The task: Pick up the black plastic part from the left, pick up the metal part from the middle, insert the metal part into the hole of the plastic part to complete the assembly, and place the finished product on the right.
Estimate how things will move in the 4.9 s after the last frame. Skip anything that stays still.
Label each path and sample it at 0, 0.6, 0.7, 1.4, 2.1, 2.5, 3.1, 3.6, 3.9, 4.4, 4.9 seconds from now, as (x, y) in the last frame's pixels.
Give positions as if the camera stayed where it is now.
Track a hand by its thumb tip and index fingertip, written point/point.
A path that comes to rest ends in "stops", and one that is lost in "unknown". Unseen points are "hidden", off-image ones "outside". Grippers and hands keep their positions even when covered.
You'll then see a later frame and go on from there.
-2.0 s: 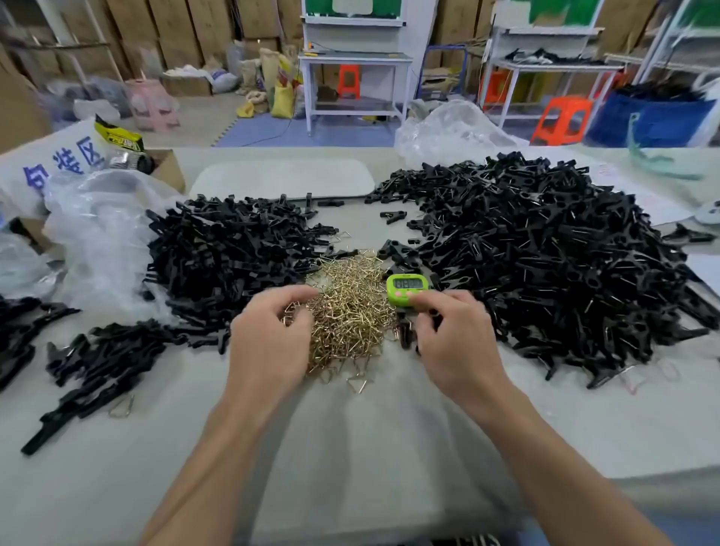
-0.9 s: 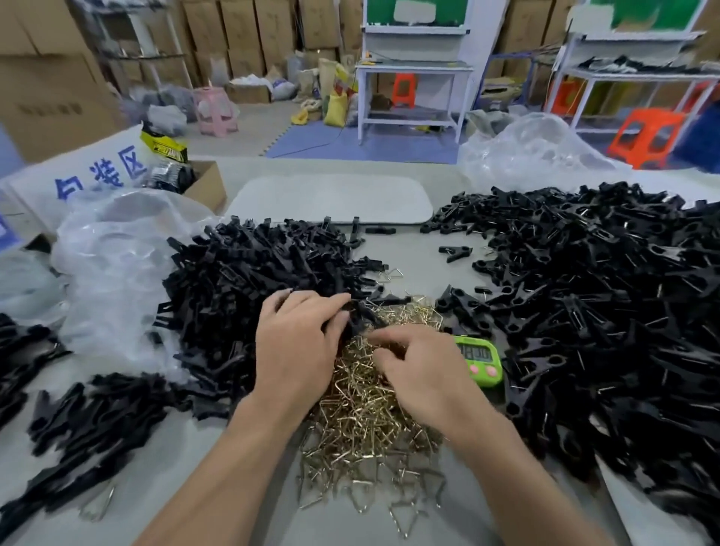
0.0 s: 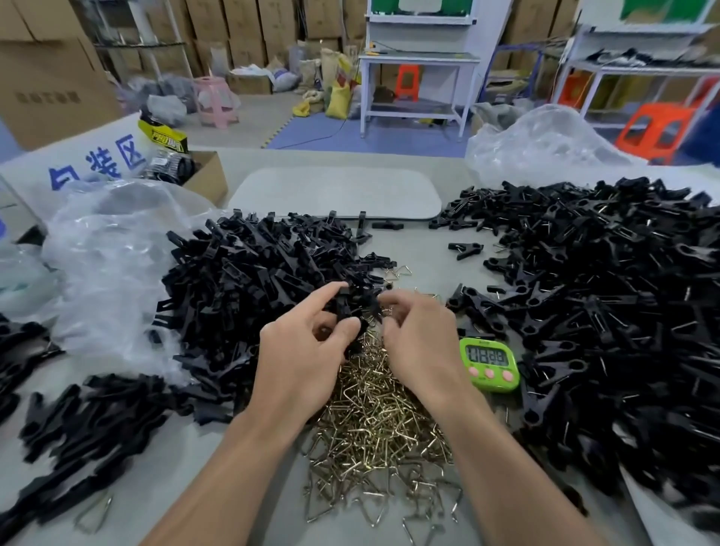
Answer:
black plastic clip half: (341, 304) (362, 325) (359, 329) (370, 319) (372, 321) (374, 324) (374, 330) (373, 336) (347, 312) (348, 312) (362, 322)
black plastic clip half: (377, 307) (409, 318) (407, 325) (392, 322) (383, 321) (384, 323) (390, 337) (388, 337) (347, 303) (350, 302) (363, 310)
left hand: (357, 317)/(350, 276) (385, 337)/(376, 293) (388, 336)/(377, 295) (380, 329)/(382, 310) (370, 327)/(375, 306) (371, 334)/(382, 307) (376, 328)/(386, 330) (380, 341)/(377, 338) (346, 316)/(346, 287) (342, 311)/(330, 279) (349, 324)/(357, 301)
right hand: (386, 314)/(374, 291) (405, 341)/(393, 302) (411, 341)/(386, 304) (376, 335)/(379, 296) (378, 333)/(371, 338) (374, 336)/(375, 345) (383, 350)/(367, 347) (366, 349)/(374, 324) (402, 328)/(392, 302) (410, 329)/(394, 329) (403, 316)/(407, 303)

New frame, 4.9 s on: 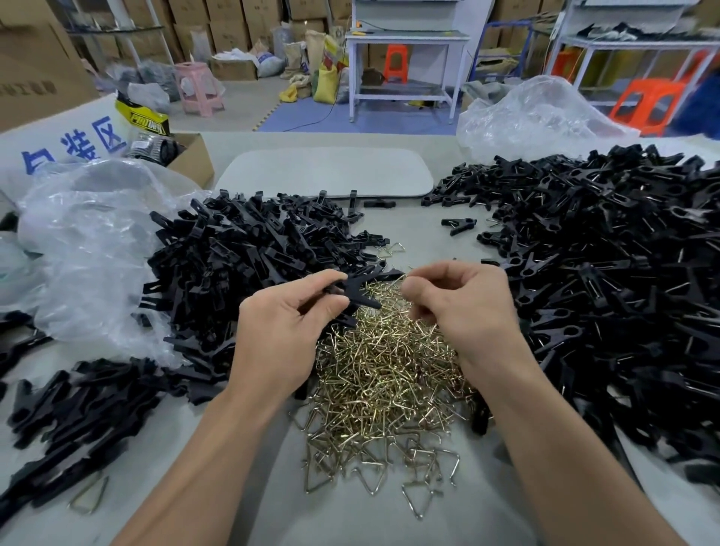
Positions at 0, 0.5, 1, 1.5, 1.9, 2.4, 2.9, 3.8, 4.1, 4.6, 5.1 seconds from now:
black plastic clip half: (356, 295) (363, 293) (378, 297) (375, 292) (378, 295) (383, 308) (406, 291) hidden hidden hidden hidden
black plastic clip half: (356, 283) (365, 280) (381, 282) (377, 279) (381, 280) (386, 294) (413, 273) hidden hidden hidden hidden
brass wire spring: (402, 283) (399, 280) (402, 282) (390, 287) (389, 289) (393, 299) (413, 282) hidden hidden hidden hidden
black plastic clip half: hidden hidden hidden hidden hidden hidden hidden (377, 289) (397, 283) (383, 283) (374, 288)
left hand: (342, 299)/(349, 273) (350, 299)/(351, 265) (375, 307)/(370, 269) (371, 298)/(359, 263) (368, 302)/(361, 266) (379, 318)/(368, 258) (292, 269)/(284, 228) (323, 300)/(329, 281) (315, 322)/(324, 304) (350, 297)/(345, 278) (371, 305)/(358, 269)
right hand: (397, 288)/(400, 274) (402, 287)/(393, 278) (405, 279)/(420, 291) (392, 277)/(403, 293) (390, 291)/(407, 299) (382, 301)/(350, 303) (406, 285)/(385, 288) (364, 294)/(367, 312) (387, 288)/(380, 287) (372, 293)/(373, 288) (366, 304)/(367, 290)

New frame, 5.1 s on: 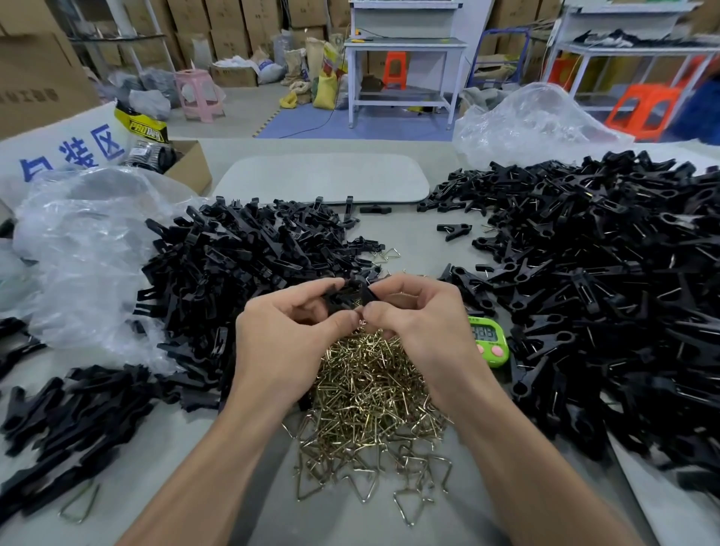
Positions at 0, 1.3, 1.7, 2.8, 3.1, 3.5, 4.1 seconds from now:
black plastic clip half: (341, 298) (346, 301) (357, 312) (357, 308) (376, 315) (359, 312) (335, 298)
black plastic clip half: (367, 295) (362, 303) (373, 319) (374, 326) (390, 318) (365, 303) (335, 286)
left hand: (364, 311)/(350, 276) (367, 315)/(354, 289) (378, 332)/(362, 309) (364, 315)/(362, 293) (361, 311)/(368, 296) (359, 323)/(358, 293) (322, 306)/(326, 278)
right hand: (359, 310)/(359, 297) (353, 320)/(350, 305) (359, 331)/(357, 327) (345, 336)/(358, 342) (367, 319)/(364, 314) (363, 326)/(363, 296) (397, 307)/(389, 285)

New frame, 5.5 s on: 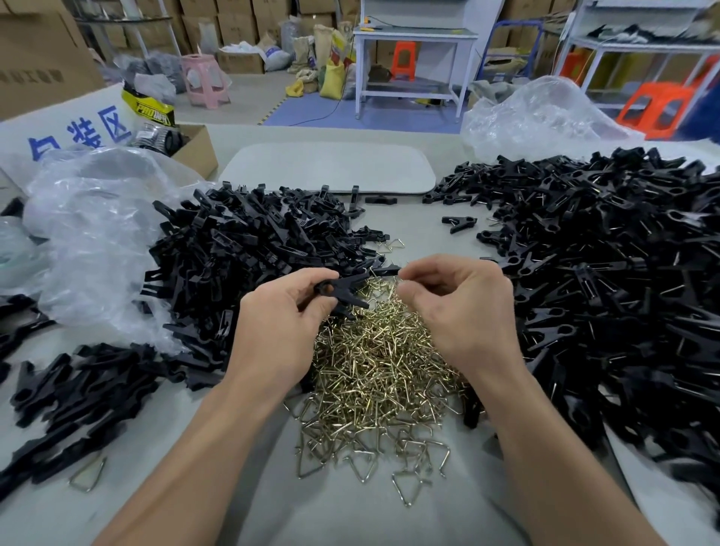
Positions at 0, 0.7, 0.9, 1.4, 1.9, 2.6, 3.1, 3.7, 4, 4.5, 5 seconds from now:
black plastic clip half: (344, 295) (346, 296) (348, 296) (354, 298) (364, 304) (369, 304) (372, 300) (379, 303) (382, 292) (403, 290) hidden
black plastic clip half: (347, 283) (349, 284) (350, 284) (357, 285) (368, 290) (374, 290) (377, 282) (383, 287) (388, 276) (407, 272) hidden
brass wire spring: (397, 280) (403, 294) (384, 295) (387, 297) (384, 300) (383, 298) (383, 293) (391, 296) (392, 285) (410, 282) hidden
left hand: (330, 301)/(340, 275) (338, 300)/(341, 261) (339, 301)/(344, 267) (344, 302)/(354, 273) (357, 311)/(363, 277) (360, 314)/(366, 277) (367, 311)/(365, 267) (370, 313)/(374, 273) (335, 294)/(322, 234) (289, 288)/(304, 246) (305, 315)/(317, 279)
right hand: (399, 286)/(397, 280) (401, 295)/(405, 305) (400, 298)/(387, 298) (392, 295)/(402, 258) (389, 298)/(395, 255) (386, 300)/(388, 262) (381, 289)/(347, 298) (387, 300)/(351, 292) (391, 293)/(368, 282) (409, 287)/(393, 276) (335, 313)/(332, 272)

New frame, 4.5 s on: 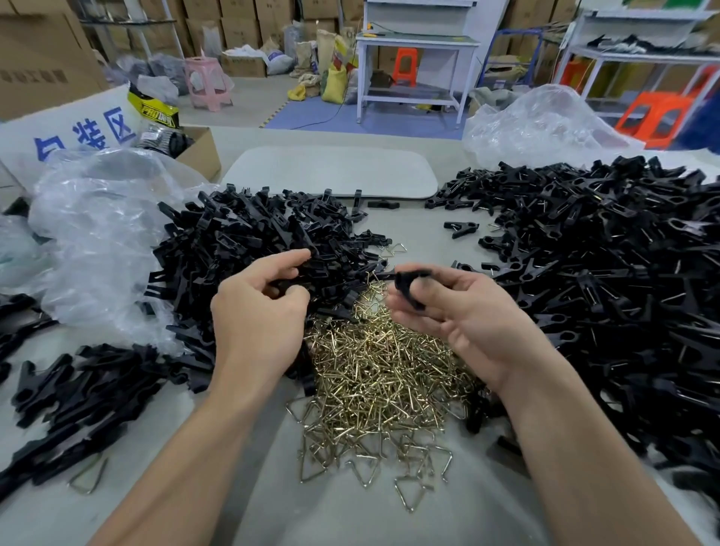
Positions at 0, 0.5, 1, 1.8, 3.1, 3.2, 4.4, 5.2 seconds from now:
black plastic clip half: hidden hidden (283, 285) (341, 315) (354, 289) (355, 290) (358, 300) (379, 306)
black plastic clip half: hidden hidden (351, 330) (363, 335) (371, 299) (376, 298) (368, 301) (393, 307)
left hand: (293, 290)/(309, 248) (308, 317)/(321, 282) (303, 267)/(308, 238) (327, 311)/(364, 302) (368, 302)/(362, 253) (370, 299)/(366, 260) (369, 317)/(379, 278) (366, 307)/(376, 296)
right hand: (414, 291)/(398, 279) (339, 315)/(336, 275) (369, 328)/(341, 319) (375, 326)/(351, 327) (378, 307)/(373, 289) (371, 320)/(369, 288) (372, 306)/(367, 311) (370, 319)/(372, 296)

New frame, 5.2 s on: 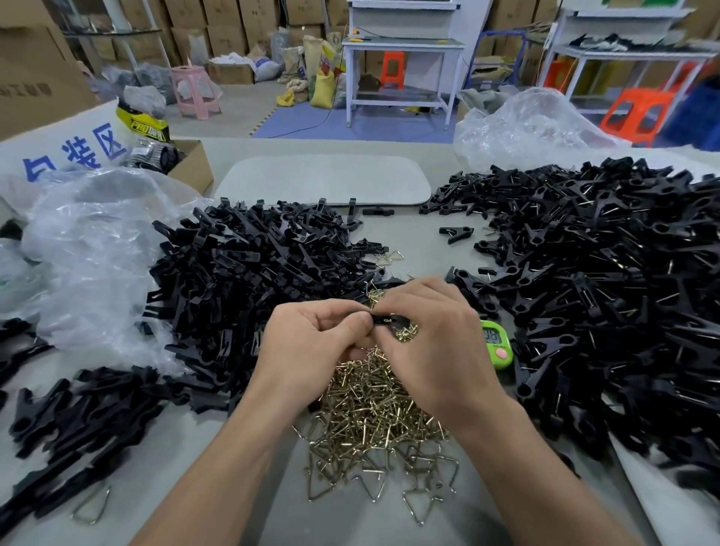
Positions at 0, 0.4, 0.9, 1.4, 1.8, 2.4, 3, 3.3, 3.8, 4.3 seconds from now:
black plastic clip half: (380, 320) (350, 308) (344, 298) (347, 294) (365, 316) (382, 308) (380, 309) (390, 319) (404, 300) hidden
black plastic clip half: (394, 321) (351, 298) (345, 286) (348, 284) (364, 304) (383, 293) (383, 293) (395, 303) (411, 284) hidden
brass wire spring: hidden hidden hidden hidden (409, 301) (397, 298) (391, 300) (404, 311) (414, 293) hidden
left hand: (367, 321)/(376, 310) (344, 305)/(348, 297) (335, 299)/(338, 280) (336, 294)/(330, 271) (353, 314)/(352, 287) (368, 318)/(362, 281) (368, 316)/(359, 274) (381, 326)/(379, 284) (266, 272)/(273, 254) (315, 319)/(309, 284)
right hand: (371, 333)/(372, 311) (389, 317)/(385, 273) (405, 315)/(394, 324) (398, 308)/(383, 309) (403, 301)/(405, 307) (401, 294)/(405, 310) (388, 302)/(400, 311) (403, 312)/(353, 311) (409, 301)/(385, 300) (358, 298)/(356, 257)

